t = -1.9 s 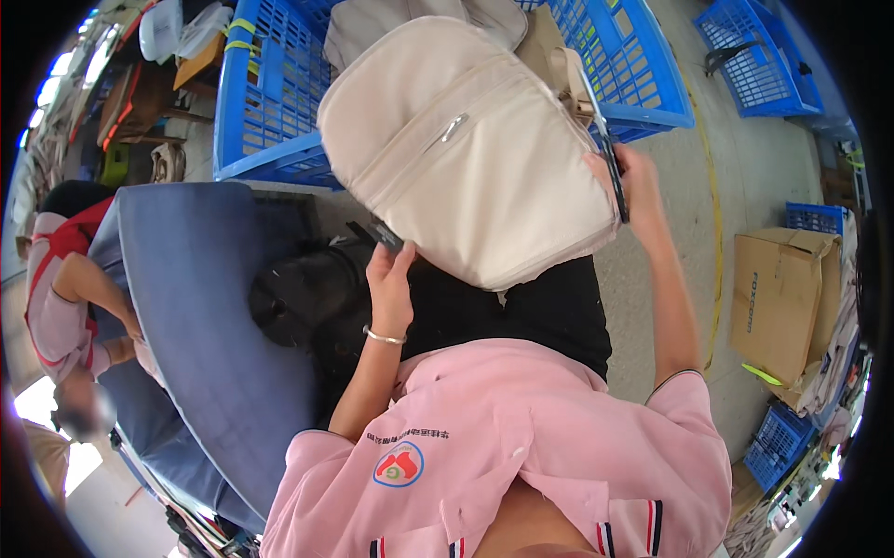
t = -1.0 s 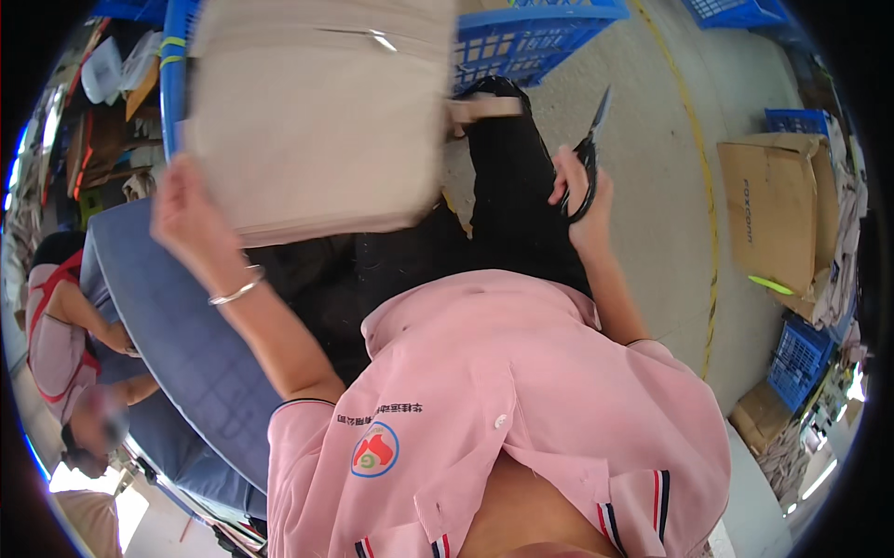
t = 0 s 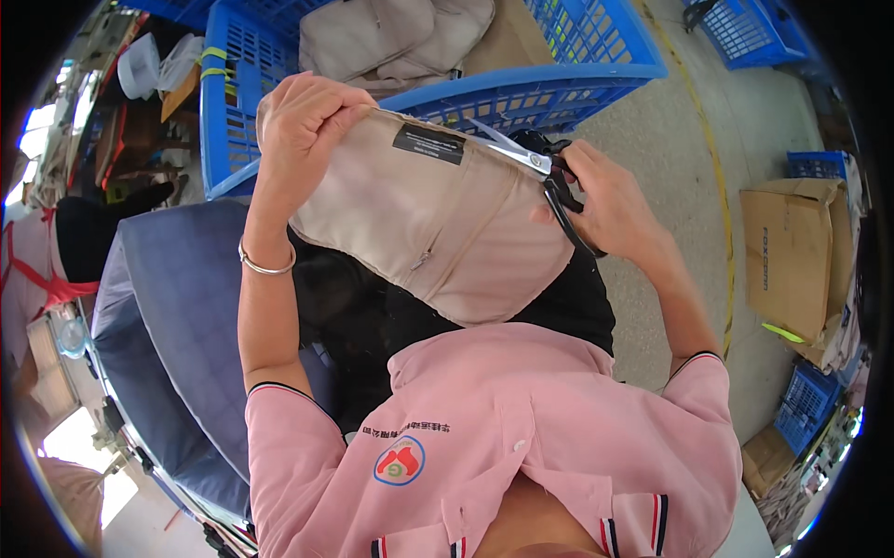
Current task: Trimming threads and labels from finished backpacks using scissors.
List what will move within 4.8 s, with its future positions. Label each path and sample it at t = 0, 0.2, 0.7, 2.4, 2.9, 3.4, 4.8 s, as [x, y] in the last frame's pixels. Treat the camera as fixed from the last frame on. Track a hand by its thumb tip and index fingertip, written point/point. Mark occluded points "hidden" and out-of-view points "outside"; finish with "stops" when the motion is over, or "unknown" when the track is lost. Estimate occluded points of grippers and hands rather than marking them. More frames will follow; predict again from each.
black-handled scissors: [548, 167] [525, 150] [512, 148] [582, 189] [586, 174] [593, 179] [605, 163]
beige backpack: [426, 209] [428, 209] [421, 211] [149, 295] hidden hidden hidden
beige backpack: [363, 35] [363, 35] [363, 35] [363, 35] [363, 35] [363, 35] outside
left hand: [360, 106]/[360, 106] [367, 110]/[366, 109] [369, 115]/[371, 114] [135, 392]/[114, 400] [125, 349]/[129, 335] [364, 88]/[366, 76] [191, 105]/[191, 79]
right hand: [537, 207]/[567, 172] [517, 196]/[554, 156] [504, 193]/[546, 156] [569, 194]/[565, 207] [567, 183]/[589, 193] [573, 183]/[597, 190] [588, 161]/[586, 176]

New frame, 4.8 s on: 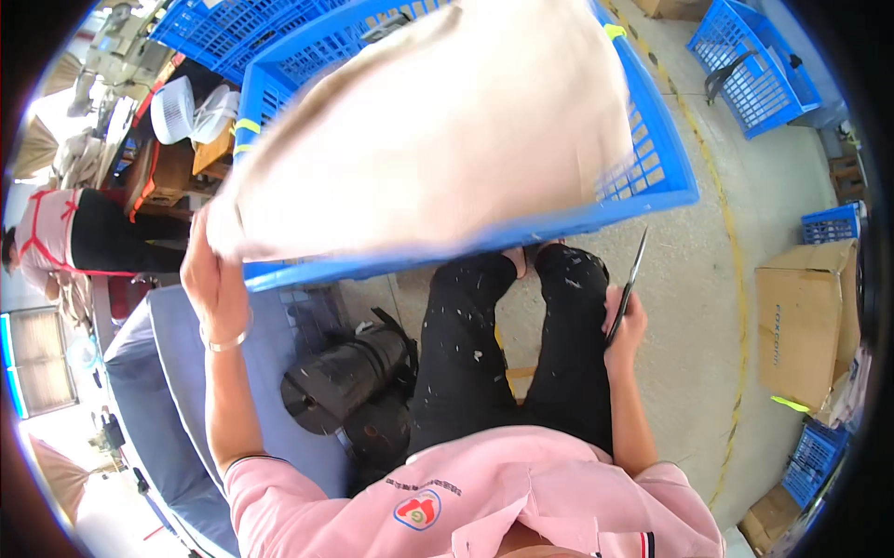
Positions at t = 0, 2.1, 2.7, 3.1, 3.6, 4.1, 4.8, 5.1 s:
black-handled scissors: [627, 289] [545, 308] [638, 298] [584, 299] [570, 256] [546, 268] [531, 305] [539, 306]
beige backpack: [440, 139] [410, 311] [352, 449] [434, 352] [440, 343] [432, 354] [431, 378] [431, 378]
left hand: [229, 232]/[227, 200] [349, 373]/[354, 365] [253, 457]/[245, 438] [376, 263]/[381, 255] [393, 255]/[393, 251] [381, 282]/[381, 278] [381, 324]/[381, 319] [385, 317]/[385, 315]
right hand: [612, 289]/[608, 300] [525, 319]/[538, 331] [620, 307]/[606, 299] [559, 327]/[582, 310] [561, 305]/[588, 249] [555, 316]/[572, 261] [538, 350]/[571, 293] [547, 356]/[572, 304]

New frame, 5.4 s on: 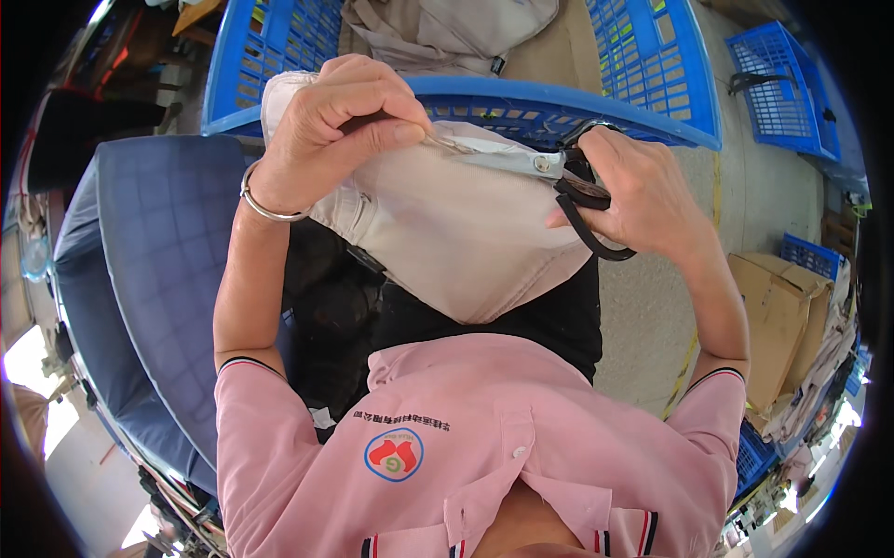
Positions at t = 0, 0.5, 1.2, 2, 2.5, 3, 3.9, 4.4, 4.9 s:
black-handled scissors: [559, 166] [562, 155] [564, 127] [636, 140] [624, 180] [622, 225] [638, 241] [688, 272] [658, 217]
beige backpack: [447, 223] [447, 208] [444, 198] [434, 187] [424, 173] [165, 227] hidden hidden hidden
left hand: [411, 136]/[414, 131] [425, 109]/[439, 95] [432, 103]/[442, 50] [326, 173]/[288, 155] [379, 231]/[382, 214] [100, 382]/[100, 350] [499, 179]/[495, 145] [496, 184]/[492, 168] [388, 198]/[365, 179]
right hand: [552, 217]/[601, 168] [550, 203]/[602, 175] [554, 169]/[597, 141] [609, 157]/[623, 173] [599, 184]/[597, 182] [601, 229]/[601, 233] [623, 243]/[616, 245] [678, 261]/[666, 264] [645, 216]/[647, 215]

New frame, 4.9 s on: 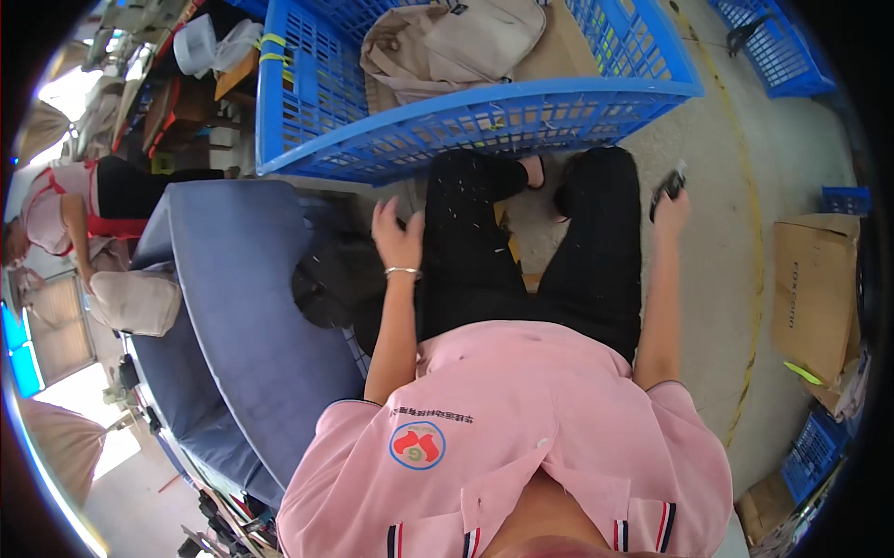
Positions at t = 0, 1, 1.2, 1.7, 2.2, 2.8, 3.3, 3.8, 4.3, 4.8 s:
black-handled scissors: [672, 186] [677, 202] [651, 184] [616, 170] [626, 181] [653, 197] [646, 218] [642, 197] [639, 184] [663, 124]
beige backpack: [483, 39] [483, 39] [483, 39] [483, 39] [483, 39] [483, 39] [483, 39] [474, 7] outside [301, 104]
left hand: [417, 217]/[395, 206] [437, 220]/[401, 196] [484, 216]/[454, 170] [463, 192]/[457, 194] [452, 210]/[442, 211] [427, 63]/[420, 55] [442, 57]/[425, 67] [449, 45]/[437, 50] outside [218, 13]/outside
right hand: [659, 188]/[662, 188] [658, 200]/[659, 208] [625, 179]/[630, 186] [598, 181]/[613, 188] [598, 181]/[613, 187] [634, 191]/[639, 204] [640, 199]/[646, 208] [626, 191]/[630, 202] [622, 182]/[626, 195] [644, 131]/[633, 119]

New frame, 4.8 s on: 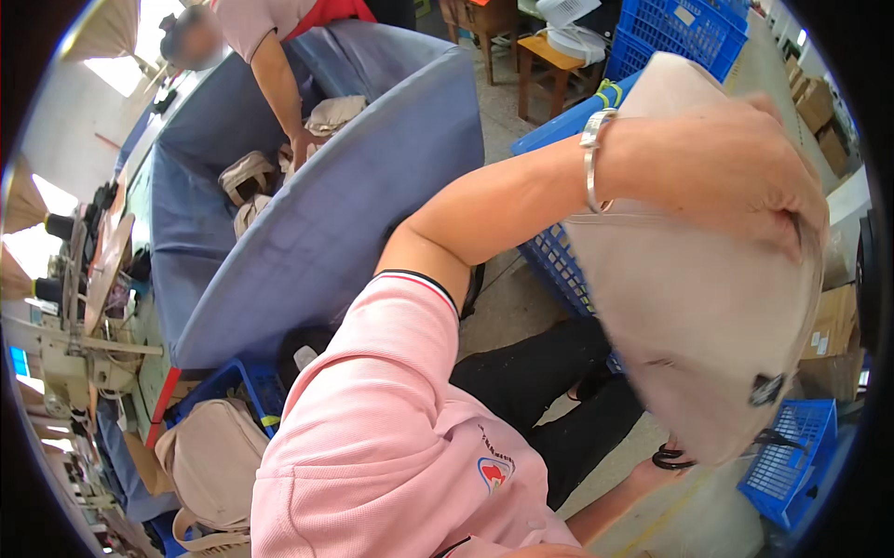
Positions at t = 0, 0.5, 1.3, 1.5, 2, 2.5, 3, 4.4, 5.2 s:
black-handled scissors: [698, 452] [653, 438] [657, 419] [651, 416] [656, 409] [653, 401] [657, 429] [690, 398] [684, 384]
beige backpack: [698, 279] [605, 321] [693, 429] [707, 429] [718, 431] [705, 420] [627, 359] [705, 386] [690, 365]
left hand: [783, 260]/[796, 255] [684, 256]/[691, 242] [686, 245]/[688, 244] [684, 241]/[687, 240] [683, 236]/[686, 237] [689, 251]/[695, 250] [529, 321]/[529, 320] [679, 297]/[684, 298] [680, 304]/[685, 304]
right hand: [689, 445]/[691, 432] [639, 431]/[641, 418] [628, 425]/[651, 431] [624, 426]/[647, 431] [625, 419]/[652, 430] [621, 410]/[645, 426] [639, 422]/[637, 427] [656, 414]/[694, 413] [653, 397]/[687, 406]

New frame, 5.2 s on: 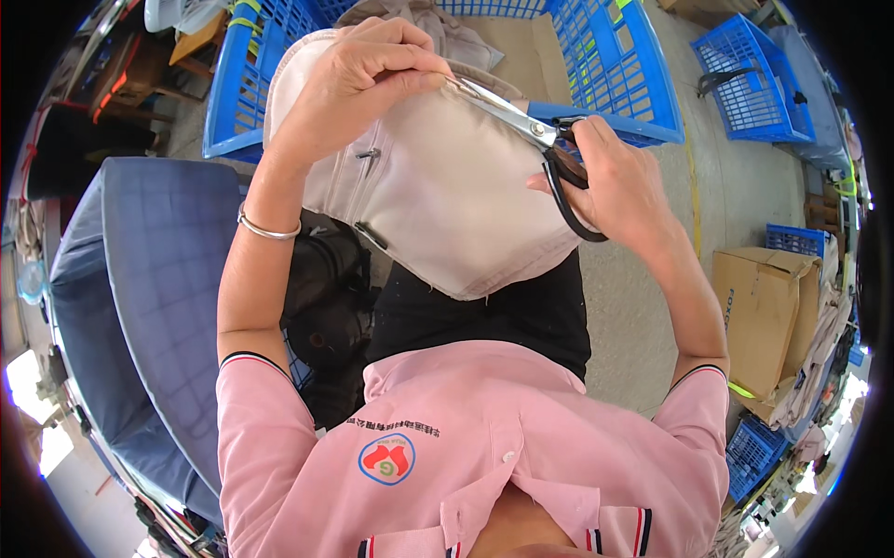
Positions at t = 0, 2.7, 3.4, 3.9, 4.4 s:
black-handled scissors: [550, 137] hidden [665, 130] [654, 137] [599, 141]
beige backpack: [419, 20] [419, 20] [405, 36] outside [429, 175]
left hand: [428, 82]/[438, 74] [134, 137]/[138, 124] [400, 106]/[403, 98] outside [264, 96]/[279, 94]

